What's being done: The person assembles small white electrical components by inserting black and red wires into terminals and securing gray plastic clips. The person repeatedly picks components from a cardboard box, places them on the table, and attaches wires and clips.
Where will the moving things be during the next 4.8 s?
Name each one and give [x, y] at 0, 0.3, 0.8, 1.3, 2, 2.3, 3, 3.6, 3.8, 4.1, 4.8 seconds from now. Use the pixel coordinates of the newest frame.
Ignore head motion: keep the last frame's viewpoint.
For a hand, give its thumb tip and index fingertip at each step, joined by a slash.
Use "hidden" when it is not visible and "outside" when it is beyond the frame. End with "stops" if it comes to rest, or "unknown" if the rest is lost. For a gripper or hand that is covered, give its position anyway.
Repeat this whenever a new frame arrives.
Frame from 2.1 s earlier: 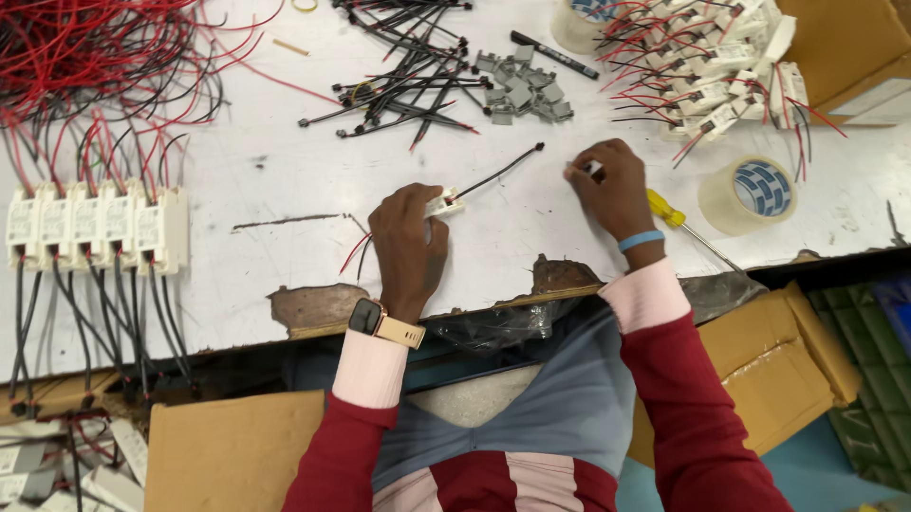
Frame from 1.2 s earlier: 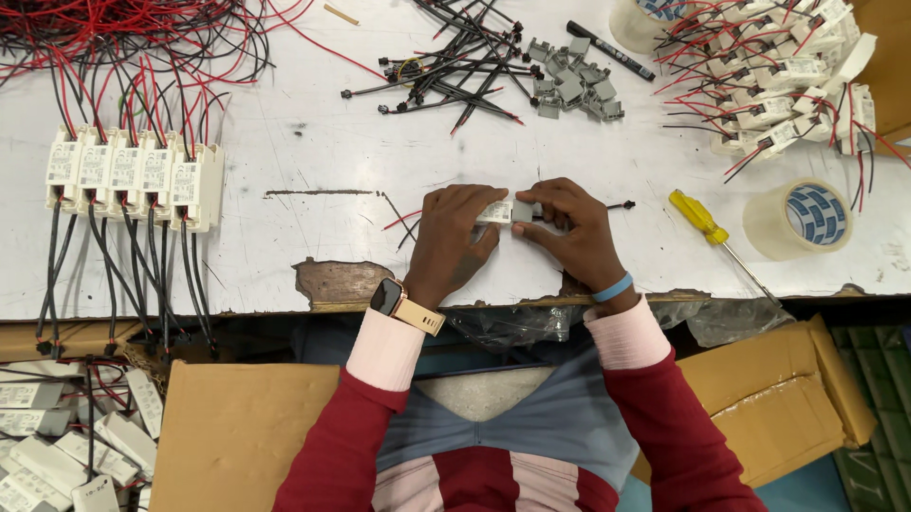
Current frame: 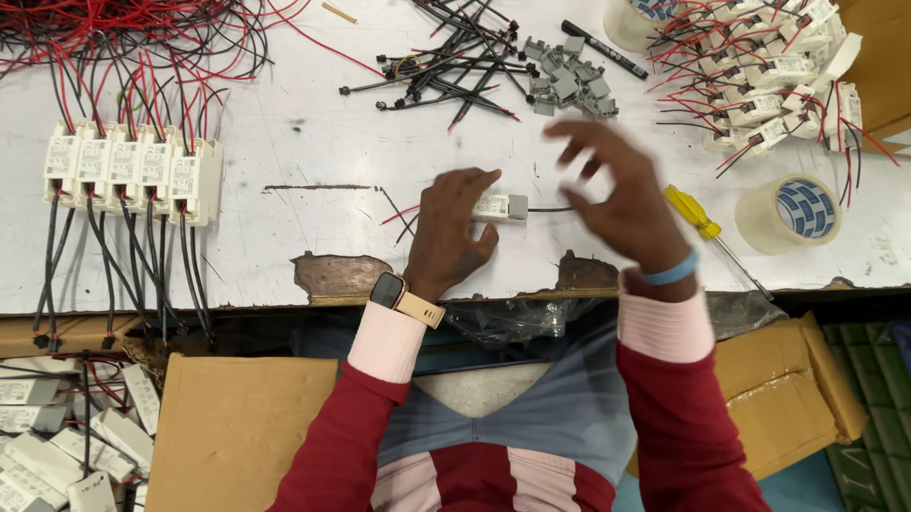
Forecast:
white wired driver module: [491, 208] [492, 207] [494, 209] [484, 216] [493, 212] [498, 215] [502, 224] [503, 225] [504, 227] [492, 217] outside
gray plastic clip: [518, 208] [519, 207] [521, 210] [520, 214] [518, 219] [517, 223] [519, 232] [514, 228] [512, 226] [509, 224] hidden
left hand: [490, 229]/[497, 174] [495, 229]/[491, 188] [497, 231]/[491, 194] [500, 233]/[490, 199] [487, 218]/[490, 203] [515, 232]/[509, 193] [525, 251]/[498, 213] [524, 252]/[501, 211] [525, 251]/[503, 213] [514, 239]/[495, 207] outside
right hand: [557, 189]/[552, 136] [558, 43]/[563, 4] [557, 48]/[540, 35] [468, 138]/[466, 133] [511, 229]/[518, 199] [508, 230]/[514, 204] [514, 235]/[513, 209] [520, 232]/[518, 210] [523, 239]/[519, 212] [504, 221]/[507, 202] [450, 231]/[456, 216]

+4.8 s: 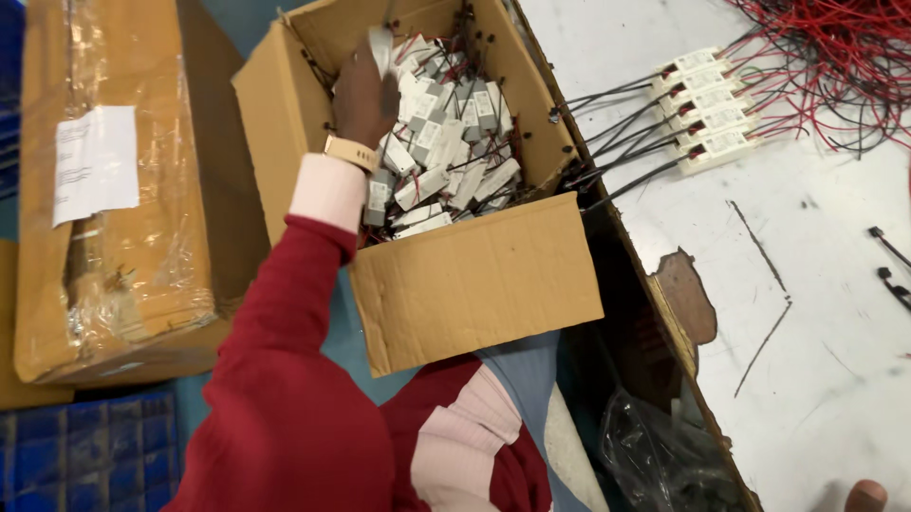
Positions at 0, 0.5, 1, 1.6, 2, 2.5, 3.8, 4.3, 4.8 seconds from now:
white wired driver module: [719, 148] [719, 148] [719, 148] [719, 148] [719, 148] [719, 194] [821, 489] [836, 493] [830, 493]
white wired driver module: [710, 122] [710, 122] [710, 122] [710, 122] [710, 122] [717, 168] [883, 472] [889, 460] [889, 460]
left hand: [393, 70]/[365, 36] [418, 113]/[418, 97] outside outside [888, 331]/outside [717, 226]/[731, 168] outside outside/[891, 507] outside/[874, 504]
right hand: [802, 402]/[829, 405] [819, 486]/[841, 494] outside outside outside outside outside outside outside

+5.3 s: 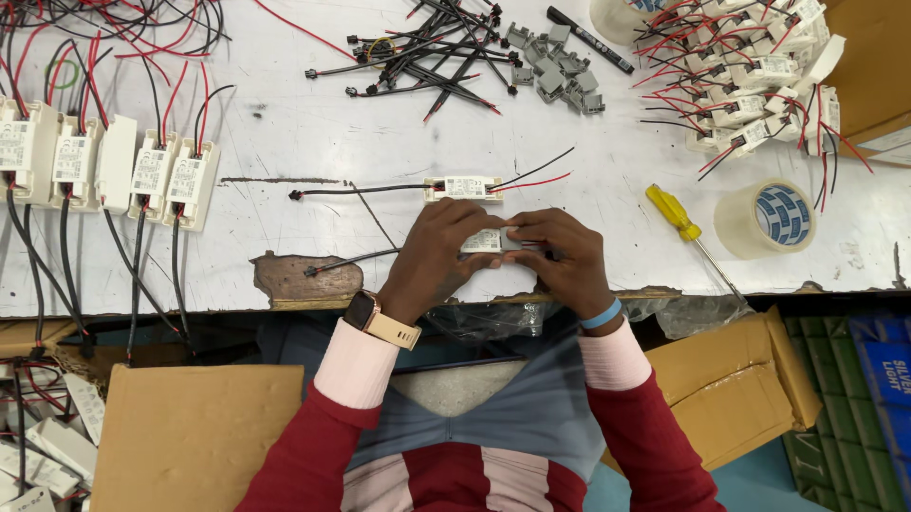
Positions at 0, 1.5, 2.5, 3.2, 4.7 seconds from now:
gray plastic clip: [510, 239] [509, 239] [512, 238] [511, 240] [564, 248]
right hand: [507, 254]/[512, 229] [547, 130]/[572, 123] [521, 259]/[527, 237] [517, 260]/[519, 226] [562, 259]/[559, 235]

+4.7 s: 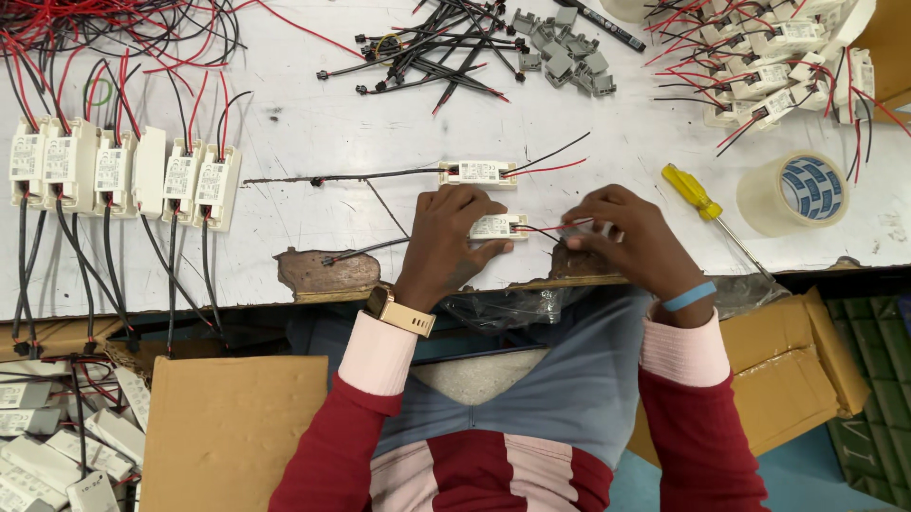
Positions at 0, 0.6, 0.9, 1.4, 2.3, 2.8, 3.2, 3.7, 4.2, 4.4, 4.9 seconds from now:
gray plastic clip: [572, 232] [582, 205] [587, 191] [550, 214] [526, 224] [526, 220] [526, 226] [527, 233] [528, 241] [524, 239] hidden
left hand: [511, 252]/[501, 213] [504, 237]/[532, 220] [508, 240]/[533, 218] [517, 246]/[518, 197] [516, 252]/[516, 206] [515, 256]/[500, 213] [513, 254]/[497, 216] [515, 255]/[495, 218] [500, 238]/[505, 223] stops
right hand: [571, 243]/[567, 219] [629, 187]/[621, 166] [589, 208]/[592, 189] [544, 233]/[550, 195] [527, 249]/[526, 208] [678, 99]/[679, 86] [473, 126]/[463, 127] [467, 152]/[452, 124] [518, 244]/[515, 216] stops

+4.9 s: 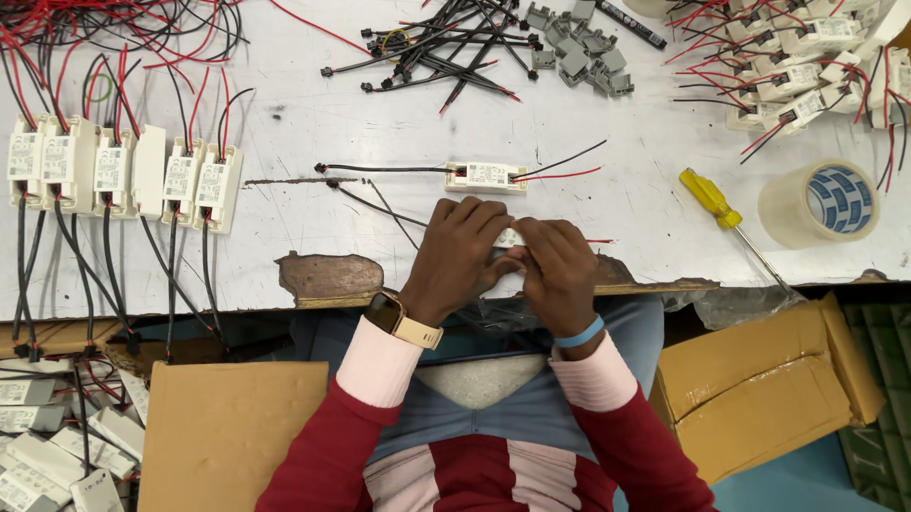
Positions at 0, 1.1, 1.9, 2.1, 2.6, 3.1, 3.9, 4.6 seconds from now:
white wired driver module: [505, 238] [527, 220] [510, 226] [508, 225] [506, 225] [507, 225] [494, 239] [509, 232]
gray plastic clip: hidden [623, 92] [569, 204] [542, 218] [541, 224] [539, 226] hidden hidden
left hand: [522, 269]/[511, 223] [522, 253]/[515, 209] [526, 252]/[525, 211] [528, 252]/[525, 210] [527, 252]/[525, 209] [534, 254]/[528, 207] [526, 254]/[514, 218] [526, 252]/[517, 214]
right hand: [523, 245]/[518, 220] [622, 93]/[636, 78] [553, 220]/[560, 183] [539, 237]/[541, 199] [534, 249]/[537, 211] [537, 254]/[538, 215] [472, 148]/[464, 126] [506, 134]/[505, 121]

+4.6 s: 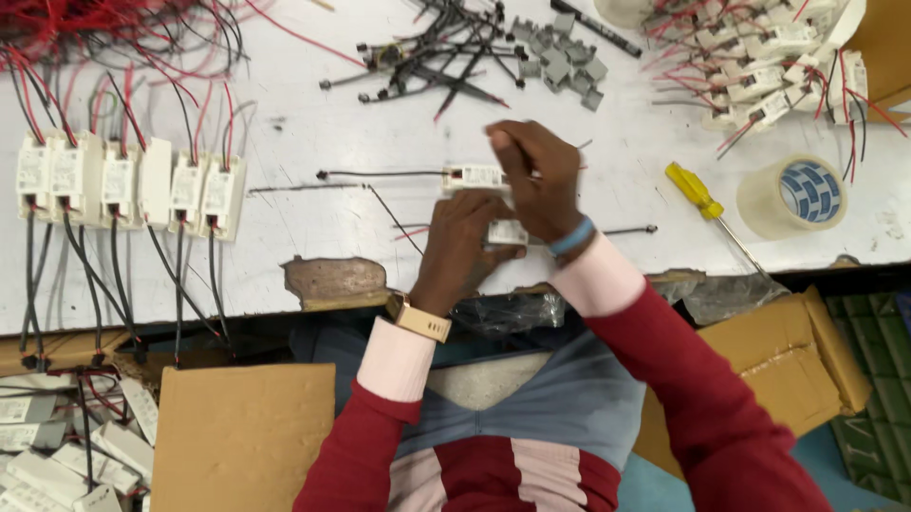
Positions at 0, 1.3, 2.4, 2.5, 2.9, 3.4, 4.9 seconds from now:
white wired driver module: [504, 232] [507, 224] [499, 216] [500, 220] [306, 237] outside hidden
white wired driver module: [480, 178] [480, 178] [480, 178] [480, 178] [480, 178] [480, 178] [513, 197]
gray plastic clip: hidden hidden [509, 223] [514, 225] [324, 209] hidden hidden
left hand: [521, 251]/[511, 214] [527, 249]/[513, 208] [530, 253]/[501, 205] [535, 252]/[502, 205] [360, 242]/[300, 197] outside [507, 219]/[500, 188]
right hand: [497, 137]/[496, 125] [526, 225]/[526, 203] [514, 220]/[520, 192] [523, 217]/[524, 193] [546, 186]/[532, 199] [501, 203]/[495, 215] [588, 104]/[597, 87]

